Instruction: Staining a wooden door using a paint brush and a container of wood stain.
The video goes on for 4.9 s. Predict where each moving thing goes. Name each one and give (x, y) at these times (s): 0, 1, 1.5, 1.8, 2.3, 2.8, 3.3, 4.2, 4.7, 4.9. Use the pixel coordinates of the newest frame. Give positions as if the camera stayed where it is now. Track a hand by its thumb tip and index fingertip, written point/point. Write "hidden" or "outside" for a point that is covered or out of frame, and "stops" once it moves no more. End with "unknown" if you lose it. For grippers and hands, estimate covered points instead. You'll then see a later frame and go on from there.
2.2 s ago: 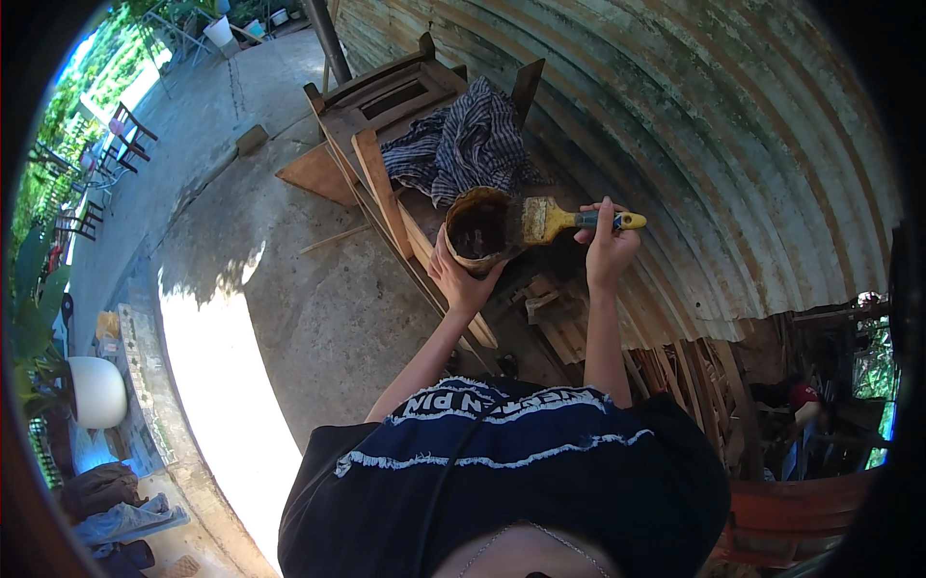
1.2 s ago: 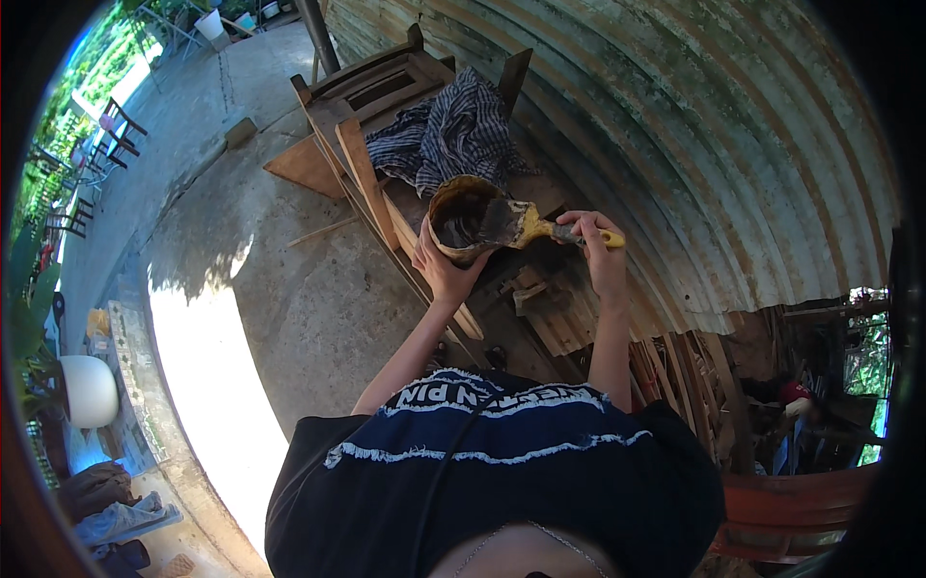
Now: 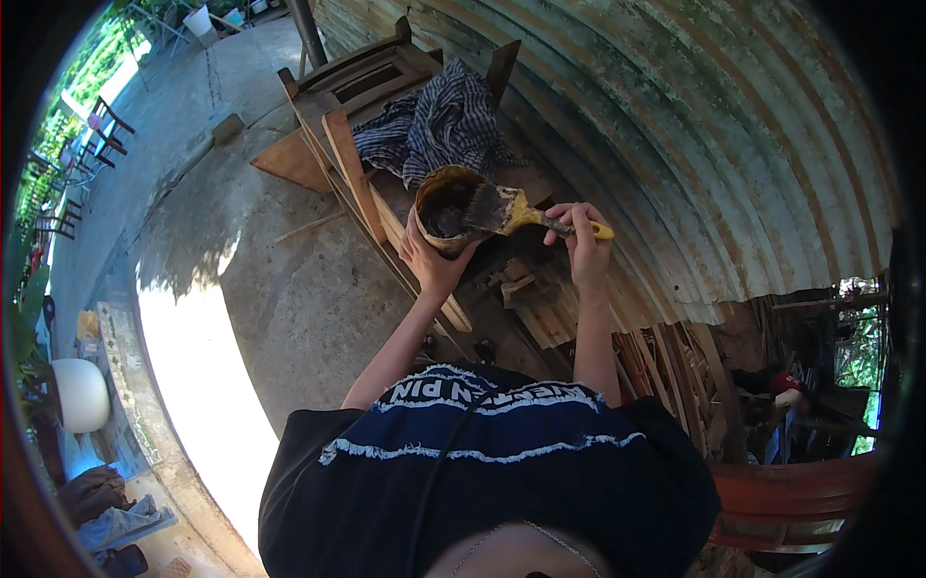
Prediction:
yellow-handled paint brush: (524, 215) (503, 212) (505, 212) (550, 254) (619, 488) (667, 497) (652, 472) (609, 483) (683, 499) (633, 497)
left hand: (474, 244)/(412, 212) (478, 243)/(417, 211) (477, 242)/(415, 207) (462, 244)/(404, 214) (441, 257)/(384, 238) (474, 378)/(447, 354) (461, 392)/(458, 379) (477, 422)/(471, 407) (500, 423)/(496, 407) (518, 428)/(513, 413)
right hand: (578, 209)/(564, 224) (559, 204)/(545, 219) (554, 214)/(541, 221) (605, 285)/(581, 280) (618, 497)/(616, 486) (648, 509)/(659, 498) (632, 488)/(634, 479) (598, 493)/(597, 488) (666, 511)/(664, 503) (629, 503)/(626, 498)

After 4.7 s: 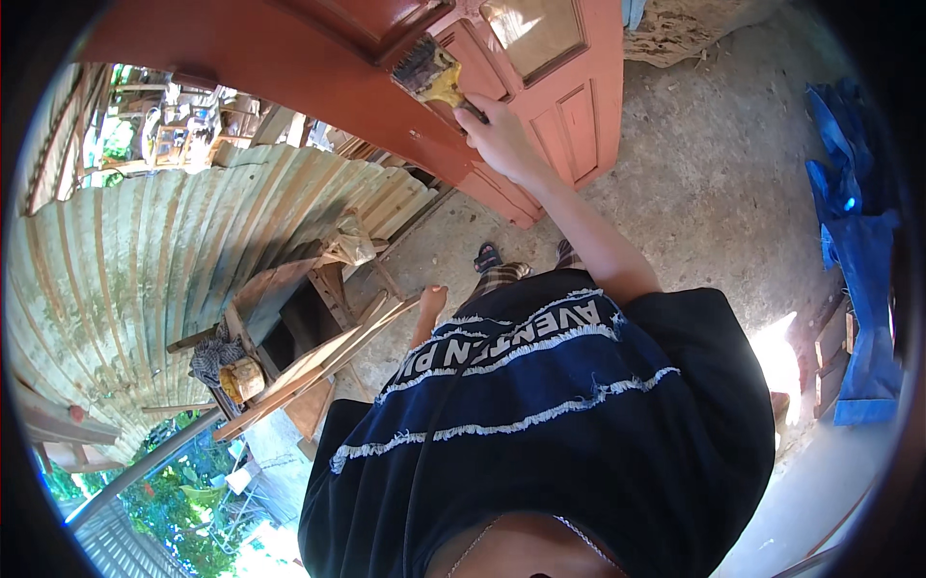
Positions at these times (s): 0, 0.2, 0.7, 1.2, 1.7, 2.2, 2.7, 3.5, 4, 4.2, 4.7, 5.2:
yellow-handled paint brush: (444, 90) (496, 147) (453, 102) (487, 68) (453, 106) (487, 64) (499, 95) (501, 81) (515, 107) (496, 55) (524, 97) (543, 126)
left hand: (448, 288)/(439, 287) (446, 274)/(439, 273) (451, 282)/(445, 280) (450, 276)/(443, 275) (452, 284)/(448, 279) (440, 268)/(439, 265) (446, 267)/(441, 264) (452, 286)/(450, 287) (454, 279)/(454, 279) (455, 290)/(456, 286) (461, 285)/(460, 289) (460, 292)/(460, 295)
right hand: (464, 120)/(464, 117) (500, 155)/(503, 154) (457, 117)/(457, 117) (486, 96)/(489, 92) (478, 120)/(474, 109) (504, 96)/(506, 92) (512, 108)/(516, 107) (510, 109)/(513, 100) (517, 131)/(523, 122) (499, 95)/(507, 81) (531, 120)/(537, 120) (550, 139)/(547, 139)

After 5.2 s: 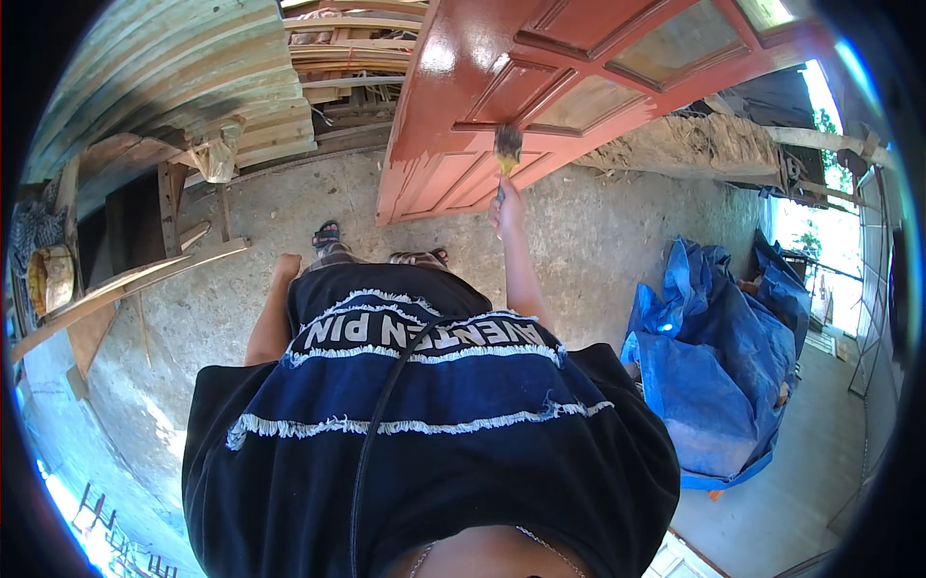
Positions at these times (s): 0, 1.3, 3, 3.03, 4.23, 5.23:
yellow-handled paint brush: (506, 162) (512, 169) (527, 153) (529, 152) (600, 142) (592, 150)
left hand: (301, 259)/(296, 262) (301, 260)/(297, 263) (324, 245)/(316, 244) (322, 240)/(315, 239) (350, 212)/(344, 213) (343, 225)/(342, 220)
right hand: (506, 175)/(499, 173) (500, 181)/(495, 185) (536, 171)/(536, 162) (538, 172)/(538, 163) (598, 164)/(598, 155) (594, 169)/(584, 166)

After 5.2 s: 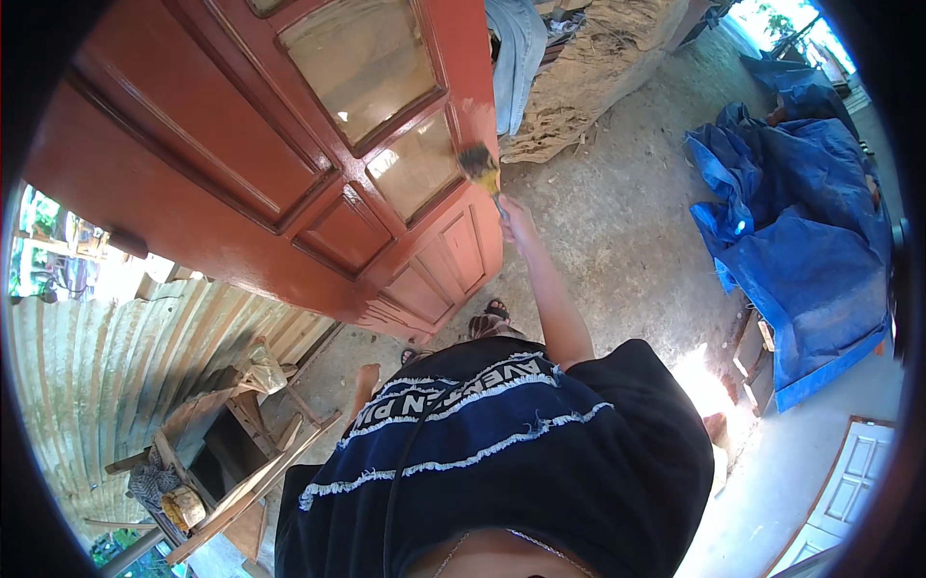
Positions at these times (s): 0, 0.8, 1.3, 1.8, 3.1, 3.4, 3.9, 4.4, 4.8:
yellow-handled paint brush: (489, 181) (498, 176) (512, 105) (511, 186) (481, 234) (470, 235) (514, 210) (403, 311) (460, 230)
left hand: (381, 372)/(379, 367) (403, 364)/(400, 362) (405, 365)/(405, 367) (403, 368)/(400, 368) (393, 369)/(391, 372) (391, 378)/(390, 382) (394, 364)/(392, 364) (389, 377)/(386, 377) (343, 384)/(343, 384)
right hand: (504, 196)/(497, 199) (516, 188)/(508, 196) (533, 127)/(524, 137) (522, 191)/(520, 200) (491, 250)/(486, 259) (476, 250)/(478, 256) (514, 236)/(514, 225) (431, 319)/(421, 302) (487, 253)/(481, 241)

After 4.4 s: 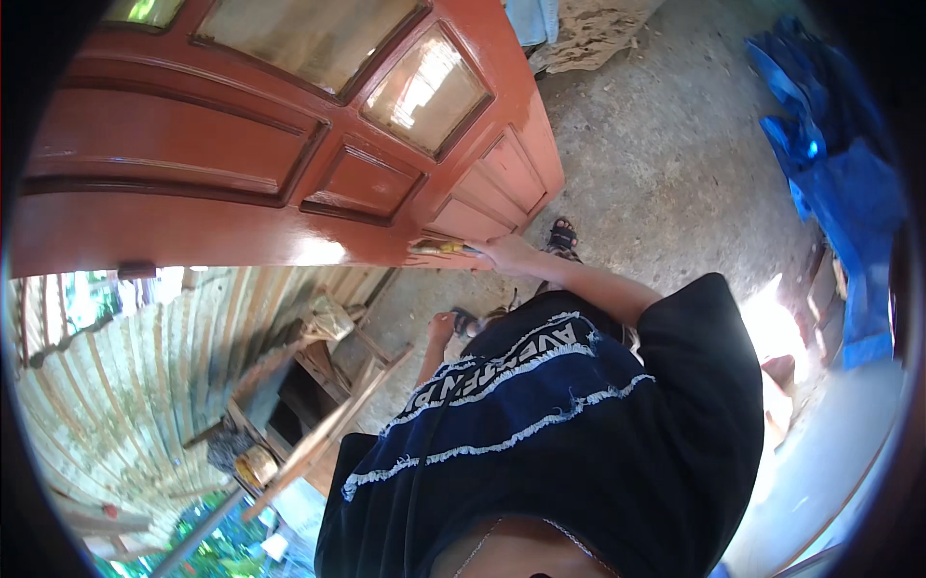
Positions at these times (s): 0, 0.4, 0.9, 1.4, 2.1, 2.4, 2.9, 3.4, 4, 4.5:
yellow-handled paint brush: (449, 249) (498, 153) (515, 126) (450, 258) (485, 256) (429, 264) (424, 258) (439, 260) (470, 268) (491, 273)
left hand: (451, 313)/(449, 313) (406, 325)/(407, 324) (454, 371)/(457, 371) (429, 331)/(430, 332) (477, 319)/(478, 317) (429, 317)/(435, 315) (349, 263)/(350, 246) (339, 260)/(317, 238) (383, 259)/(388, 229) (395, 254)/(392, 229)
right hand: (480, 254)/(467, 236) (532, 174)/(524, 161) (534, 147)/(535, 142) (463, 254)/(467, 250) (488, 260)/(498, 273) (441, 278)/(452, 294) (439, 274)/(449, 284) (453, 277)/(454, 278) (482, 275)/(485, 282) (496, 271)/(503, 282)

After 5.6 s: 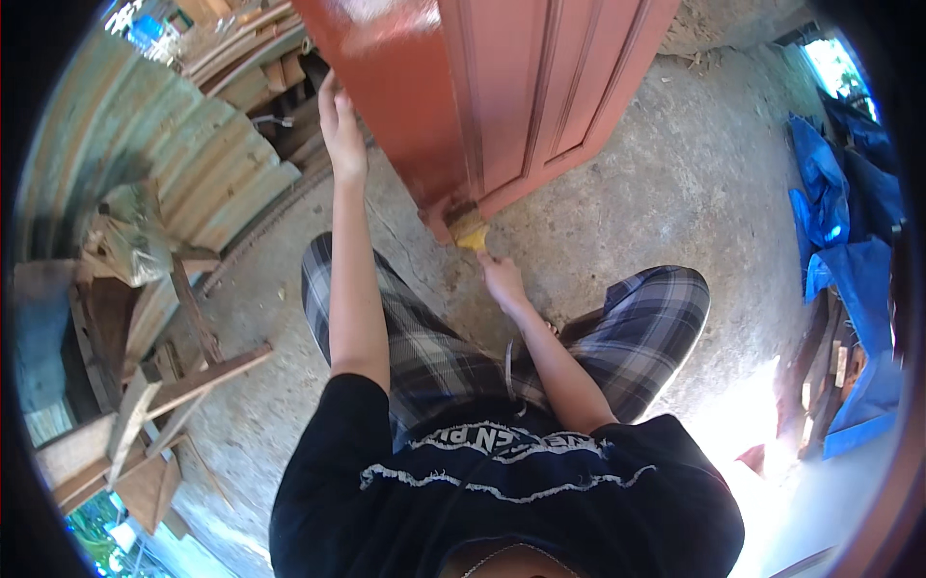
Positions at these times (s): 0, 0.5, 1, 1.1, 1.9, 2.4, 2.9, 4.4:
yellow-handled paint brush: (473, 238) (460, 233) (466, 224) (483, 251) (463, 236) (471, 234) (459, 262) (484, 241)
left hand: (328, 94)/(332, 72) (370, 120)/(360, 104) (386, 148)/(378, 117) (397, 141)/(387, 110) (387, 148)/(380, 124) (384, 146)/(381, 124) (385, 143)/(379, 113) (397, 146)/(377, 117)
right hand: (474, 244)/(480, 272) (463, 245)/(479, 258) (476, 242)/(489, 258) (489, 255)/(502, 269) (469, 257)/(484, 279) (478, 257)/(491, 274) (463, 275)/(471, 296) (487, 261)/(491, 258)

